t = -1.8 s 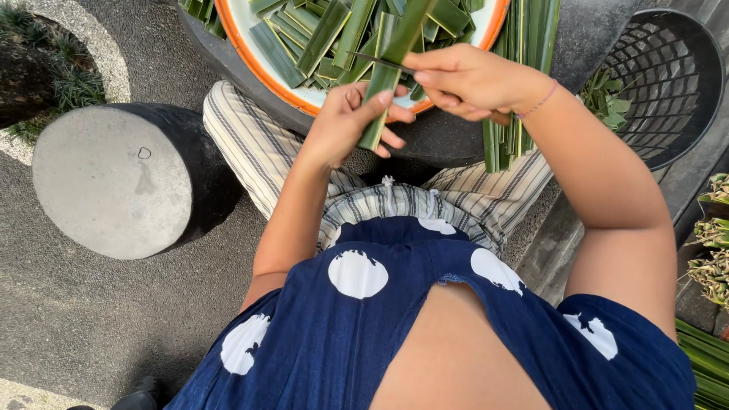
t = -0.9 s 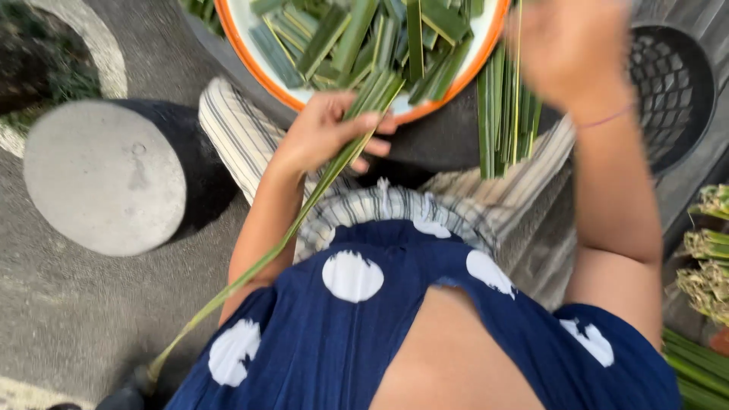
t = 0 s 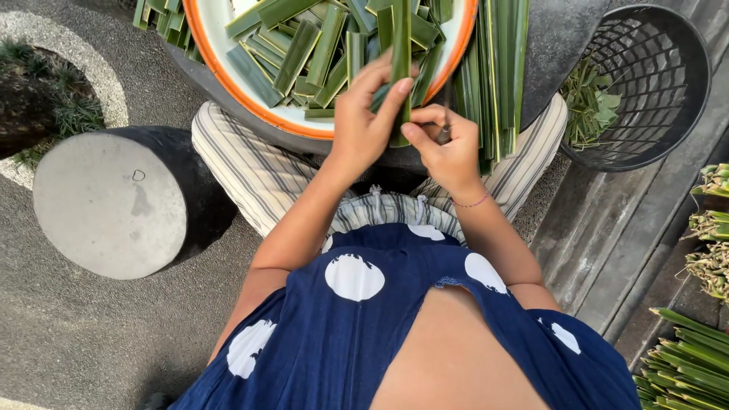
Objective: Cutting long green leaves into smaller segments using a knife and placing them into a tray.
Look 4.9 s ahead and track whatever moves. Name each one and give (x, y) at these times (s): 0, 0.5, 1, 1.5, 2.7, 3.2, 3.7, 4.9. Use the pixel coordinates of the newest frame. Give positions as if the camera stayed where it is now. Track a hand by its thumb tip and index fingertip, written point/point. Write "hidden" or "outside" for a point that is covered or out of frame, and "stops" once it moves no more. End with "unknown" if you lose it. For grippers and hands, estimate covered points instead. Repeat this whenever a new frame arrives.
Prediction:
small knife: (443, 132) (447, 86) (555, 76) (577, 55) (618, 110) (553, 103) (469, 126) (424, 60)
long green leaf: (401, 59) (447, 82) (481, 96) (495, 88) hidden hidden hidden hidden
long green leaf: hidden hidden hidden hidden (505, 53) (514, 65) (387, 65) (369, 37)
short green leaf segments: (424, 71) (389, 94) (389, 94) (389, 94) (389, 94) (389, 94) hidden hidden
left hand: (405, 83)/(407, 67) (401, 136)/(399, 135) (388, 148)/(387, 145) (400, 153)/(396, 157) unknown
right hand: (410, 126)/(414, 122) (480, 112)/(452, 79) (575, 92)/(540, 43) (577, 80)/(583, 35) (590, 92)/(592, 88) (526, 93)/(528, 91) (440, 120)/(439, 112) (384, 72)/(394, 65)

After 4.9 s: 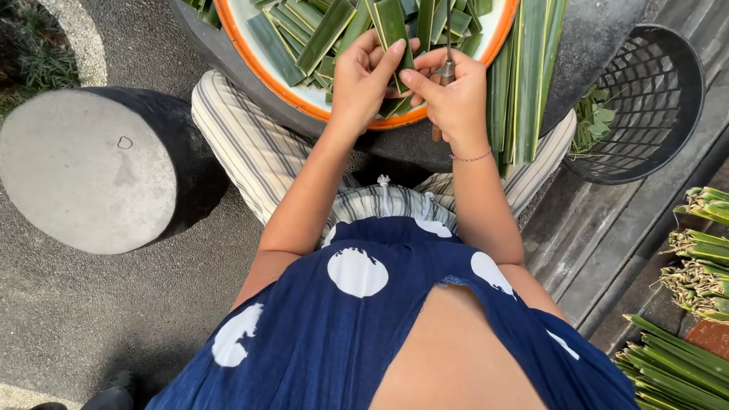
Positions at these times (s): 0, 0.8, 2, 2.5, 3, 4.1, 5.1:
small knife: (448, 66) (445, 66) (375, 51) (354, 25) hidden hidden hidden
long green leaf: (391, 32) (385, 34) (382, 58) (284, 194) (308, 166) (441, 46) (521, 124)
left hand: (395, 42)/(405, 39) (394, 44)/(400, 26) (374, 96)/(384, 93) (333, 30)/(362, 54) (366, 93)/(370, 95) (405, 100)/(412, 100) (386, 168)/(384, 171)
right hand: (405, 73)/(415, 67) (406, 76)/(417, 61) (403, 67)/(386, 64) (396, 48)/(354, 17) (442, 62)/(468, 20) (474, 126)/(443, 76) (663, 112)/(689, 78)

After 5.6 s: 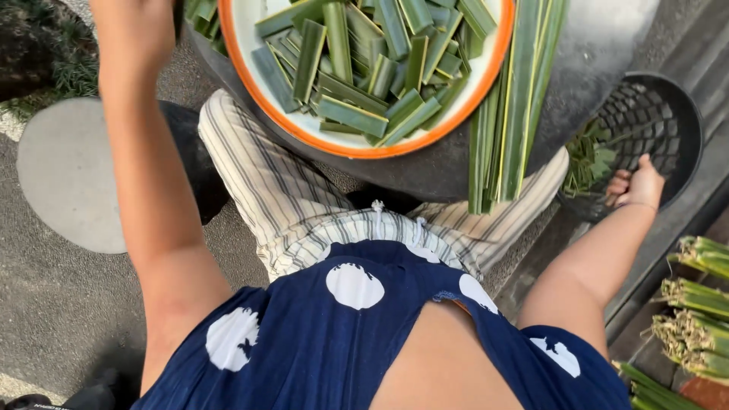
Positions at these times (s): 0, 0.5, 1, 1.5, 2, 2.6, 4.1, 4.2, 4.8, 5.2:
small knife: hidden (563, 165) (566, 172) (546, 172) (549, 168) (613, 187) (442, 182) (441, 181) hidden hidden
long green leaf: (521, 97) (521, 97) (537, 133) (316, 125) (369, 128) (158, 167) (361, 211) (360, 211) (323, 217) (339, 186)
long green leaf: hidden hidden (511, 117) (511, 117) (524, 114) (487, 96) hidden hidden hidden hidden
left hand: outside outside (296, 37)/(293, 33) (406, 204)/(424, 192) (349, 162)/(356, 133) (175, 28)/(205, 29) (382, 200)/(390, 211) (382, 200)/(389, 211) (342, 181)/(353, 193) (353, 162)/(367, 175)
right hand: (648, 150)/(633, 165) (529, 152)/(539, 146) (529, 160)/(538, 148) (504, 175)/(500, 173) (533, 146)/(533, 149) (583, 164)/(582, 174) (400, 186)/(408, 172) (399, 185)/(407, 172) (419, 56)/(431, 62) (472, 32)/(483, 49)

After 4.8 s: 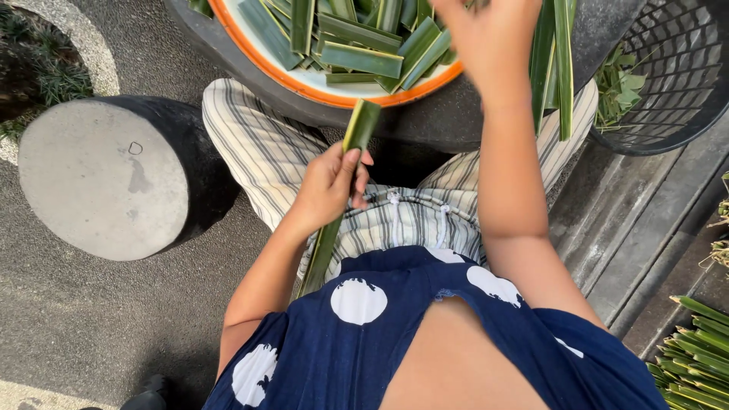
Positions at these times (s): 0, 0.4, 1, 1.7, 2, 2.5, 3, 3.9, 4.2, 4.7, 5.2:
small knife: hidden hidden (480, 100) (453, 109) (423, 148) (475, 85) (487, 87) (375, 48) (328, 7) outside (375, 23)
long green leaf: (339, 194) (354, 158) (394, 148) (391, 147) (202, 170) (365, 9) (376, 30) (390, 44) (330, 8) (252, 170) (273, 178)
left hand: (356, 151)/(369, 163) (367, 129)/(383, 142) (390, 142)/(409, 155) (390, 160)/(383, 170) (350, 159)/(345, 160) (393, 88)/(386, 35) (375, 100)/(386, 86) (380, 86)/(389, 90) (334, 28)/(348, 37) (321, 14)/(334, 33) (360, 78)/(363, 84)
right hand: outside outside (417, 117)/(433, 104) (421, 128)/(427, 102) (402, 157)/(400, 145) (409, 121)/(408, 113) (504, 108)/(455, 78) (406, 59)/(416, 81) (361, 13)/(354, 21) outside unknown

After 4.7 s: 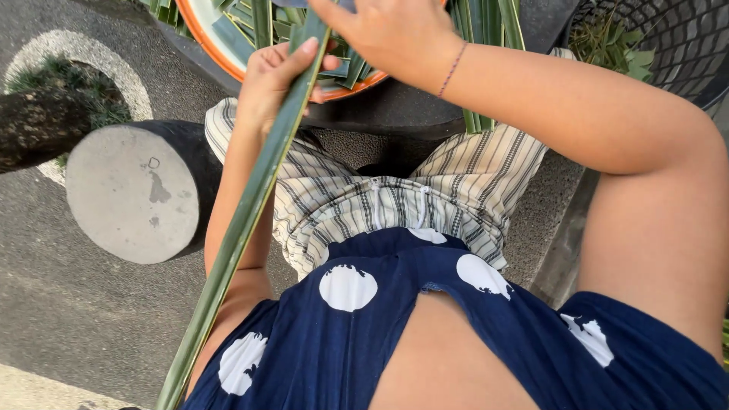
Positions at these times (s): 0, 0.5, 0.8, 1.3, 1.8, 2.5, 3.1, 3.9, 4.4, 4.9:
small knife: (298, 5) (356, 42) (387, 62) (435, 93) (413, 125) (439, 119) (437, 115) (443, 70) (466, 39) (349, 146)
long green leaf: (260, 188) (276, 193) (270, 201) (363, 57) (349, 81) (346, 87) (334, 89) (291, 102) (313, 105) (303, 95)
left hand: (307, 41)/(322, 55) (345, 93)/(351, 98) (368, 59)/(370, 88) (332, 27)/outside (318, 30)/(337, 35) (329, 47)/(361, 49) (316, 56)/(347, 57) (289, 73)/(317, 77) (282, 65)/(314, 71) (279, 69)/(315, 71)

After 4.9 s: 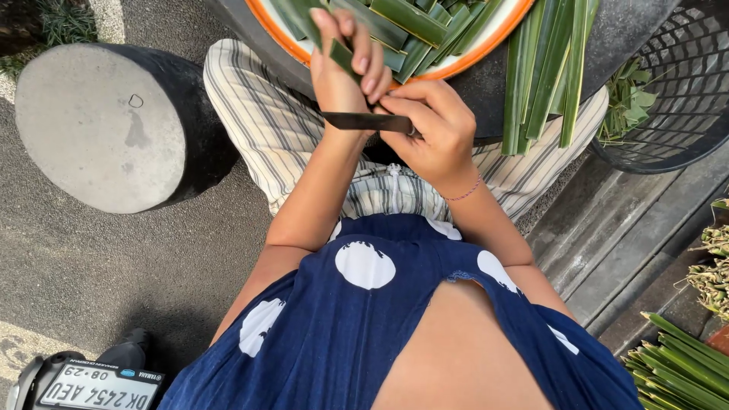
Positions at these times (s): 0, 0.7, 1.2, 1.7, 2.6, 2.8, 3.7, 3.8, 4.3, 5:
small knife: (374, 122) (451, 84) (456, 89) (474, 108) (468, 83) (464, 101) (468, 94) (475, 97) (530, 54) (428, 79)
long green leaf: (336, 51) (344, 74) (349, 80) (354, 69) (351, 78) (355, 89) (369, 65) (379, 53) (376, 42) (454, 49)
short green leaf piece: hidden hidden hidden hidden hidden hidden hidden (386, 75) (377, 71) (429, 89)
left hand: (313, 12)/(353, 27) (305, 8)/(335, 57) (305, 9)/(348, 38) (348, 14)/(380, 22) (320, 17)/(346, 42) (309, 15)/(339, 46) (350, 15)/(381, 46) (370, 43)/(396, 43) (383, 80)/(400, 91) (419, 120)/(417, 137)
right hand: (381, 113)/(391, 99) (391, 126)/(394, 100) (398, 132)/(393, 110) (421, 134)/(408, 112) (402, 131)/(409, 121) (402, 140)/(407, 121) (403, 129)/(406, 118) (409, 126)/(413, 115) (529, 86)/(471, 43) (462, 87)/(421, 78)

